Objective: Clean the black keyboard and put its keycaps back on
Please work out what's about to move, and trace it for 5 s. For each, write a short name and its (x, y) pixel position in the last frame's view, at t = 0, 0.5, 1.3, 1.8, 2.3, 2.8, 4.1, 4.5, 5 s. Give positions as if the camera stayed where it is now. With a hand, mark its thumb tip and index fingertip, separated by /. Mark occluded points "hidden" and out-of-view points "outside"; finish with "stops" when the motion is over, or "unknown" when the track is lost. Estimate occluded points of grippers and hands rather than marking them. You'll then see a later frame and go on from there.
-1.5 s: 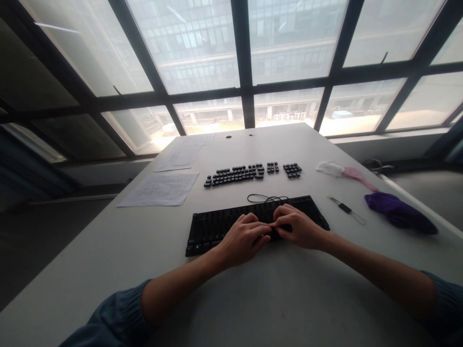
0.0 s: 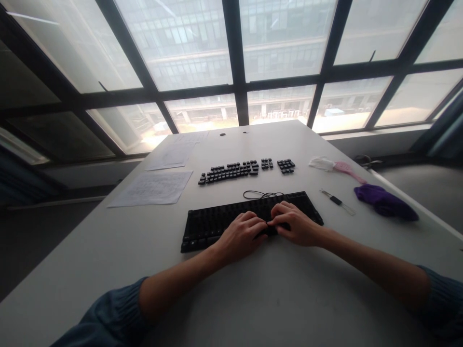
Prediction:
black keycap: hidden hidden hidden (282, 170) (284, 176) (298, 212) (300, 216) hidden hidden
black keycap: hidden hidden hidden (289, 168) (287, 171) (303, 207) (303, 210) (307, 206) (309, 206)
left hand: (267, 236)/(270, 230) (267, 240)/(269, 230) (266, 186)/(267, 181) (284, 170)/(284, 168) (284, 176)/(284, 176) (299, 212)/(299, 211) (303, 218)/(301, 221) stops
right hand: (277, 227)/(270, 228) (275, 225)/(277, 229) (297, 172)/(294, 171) (289, 170)/(287, 169) (289, 172)/(287, 173) (306, 208)/(304, 209) (306, 212)/(307, 220) (309, 206)/(308, 210) (312, 207)/(308, 206)

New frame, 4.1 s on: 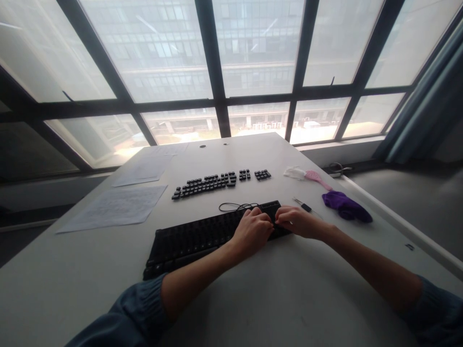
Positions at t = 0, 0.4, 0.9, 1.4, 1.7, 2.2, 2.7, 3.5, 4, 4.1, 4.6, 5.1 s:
black keycap: (276, 222) (278, 217) (280, 216) (288, 214) (290, 214) (282, 216) (278, 216) (275, 217) (276, 221) (276, 222) (277, 224) (290, 215)
left hand: (275, 229)/(274, 232) (274, 228)/(273, 231) (274, 228)/(273, 230) (276, 229)/(273, 232) (276, 230)/(272, 234) (272, 220)/(275, 219) (279, 224)/(277, 217) (270, 218)/(274, 215) (268, 223)/(274, 222) stops
right hand: (278, 223)/(279, 231) (280, 217)/(280, 221) (283, 217)/(280, 217) (290, 214)/(286, 213) (292, 214)/(288, 213) (284, 219)/(281, 217) (279, 217)/(279, 216) (280, 222)/(276, 220) (281, 224)/(277, 225) (282, 224)/(276, 227) (283, 222)/(280, 225) (293, 217)/(285, 216)

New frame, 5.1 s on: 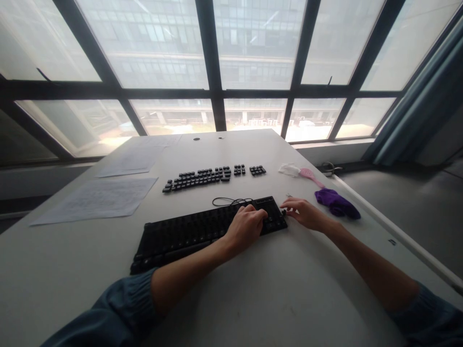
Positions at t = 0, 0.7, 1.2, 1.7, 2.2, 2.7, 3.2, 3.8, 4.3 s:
black keycap: (284, 211) (273, 216) (273, 215) (273, 217) (274, 217) hidden hidden hidden hidden
left hand: (262, 218)/(268, 219) (263, 218)/(269, 218) (263, 218)/(268, 218) (263, 218)/(268, 219) (263, 219)/(268, 219) (264, 219)/(270, 219) (183, 184)/(187, 179) (161, 195)/(162, 191) (166, 196)/(167, 193)
right hand: (286, 213)/(278, 212) (276, 216)/(273, 219) (275, 215)/(272, 219) (275, 215)/(273, 219) (276, 215)/(275, 212) (277, 206)/(276, 208) (256, 188)/(256, 190) (175, 193)/(175, 193) (172, 193)/(172, 196)

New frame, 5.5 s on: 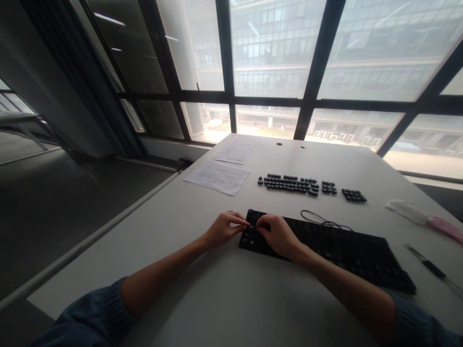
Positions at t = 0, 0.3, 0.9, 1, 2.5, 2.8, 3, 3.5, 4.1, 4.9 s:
black keycap: hidden hidden hidden hidden (269, 187) (268, 186) (269, 186) (265, 204) (264, 230) (265, 233)
black keycap: hidden hidden hidden hidden (274, 188) (272, 186) (272, 186) (272, 208) (269, 231) (268, 234)
left hand: (248, 228)/(251, 226) (248, 228)/(251, 228) (241, 228)/(250, 230) (242, 228)/(251, 230) (263, 185)/(265, 183) (269, 187)/(270, 186) (269, 187)/(270, 187) (265, 205)/(264, 204) (264, 232)/(266, 232) (265, 233)/(262, 237)
right hand: (259, 228)/(255, 229) (258, 229)/(255, 231) (258, 232)/(255, 237) (258, 233)/(256, 239) (280, 187)/(277, 186) (274, 185)/(272, 188) (273, 185)/(271, 189) (274, 208)/(272, 209) (273, 232)/(270, 233) (270, 236)/(269, 243)

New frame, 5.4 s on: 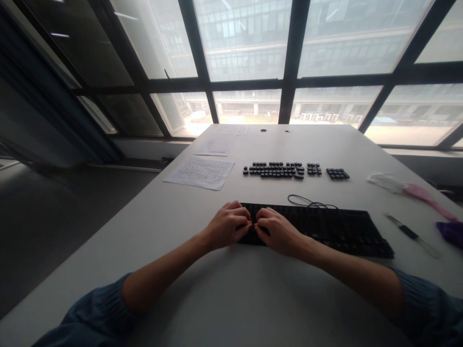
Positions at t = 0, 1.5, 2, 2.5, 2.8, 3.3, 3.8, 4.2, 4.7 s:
black keycap: hidden hidden (262, 175) (259, 178) (261, 216) (263, 224) (263, 223) (264, 224) (264, 227)
black keycap: hidden hidden (266, 175) (268, 181) (269, 217) (267, 224) (268, 224) (268, 224) (269, 227)
left hand: (251, 226)/(250, 229) (251, 186)/(253, 183) (263, 176)/(264, 178) (259, 179)/(260, 179) (260, 215)/(262, 214) (262, 225)/(264, 226) (262, 224)/(264, 226) (264, 226)/(265, 229) (265, 229)/(263, 233)
right hand: (257, 228)/(258, 235) (269, 188)/(266, 187) (265, 175)/(266, 178) (269, 181)/(267, 183) (272, 216)/(270, 217) (271, 224)/(268, 226) (271, 224)/(267, 228) (271, 225)/(268, 229) (269, 227)/(271, 233)

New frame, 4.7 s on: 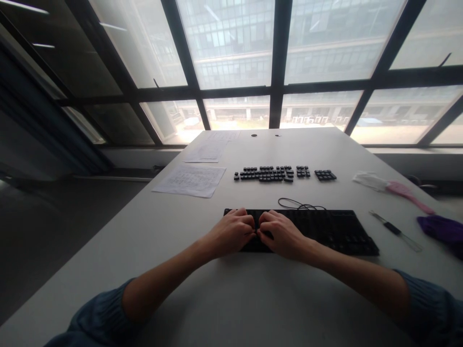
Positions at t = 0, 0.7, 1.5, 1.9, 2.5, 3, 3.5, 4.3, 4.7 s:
black keycap: hidden (260, 180) (263, 206) (265, 227) (267, 230) (267, 231) hidden hidden hidden
black keycap: hidden (266, 180) (271, 206) (271, 227) (271, 230) (271, 232) hidden hidden hidden
black keycap: hidden hidden hidden hidden hidden hidden hidden (268, 178) (268, 191)
black keycap: hidden hidden hidden hidden hidden hidden hidden (272, 177) (277, 189)
left hand: (255, 235)/(254, 239) (261, 179)/(262, 179) (263, 206)/(264, 205) (265, 228)/(267, 229) (267, 232)/(268, 234) (269, 233)/(267, 239) (267, 218)/(268, 221) (269, 179)/(270, 183) (270, 192)/(269, 191)
right hand: (259, 233)/(261, 239) (266, 180)/(266, 181) (272, 206)/(272, 208) (273, 229)/(273, 230) (274, 231)/(272, 234) (273, 233)/(274, 239) (275, 223)/(273, 226) (273, 178)/(271, 181) (278, 189)/(278, 191)

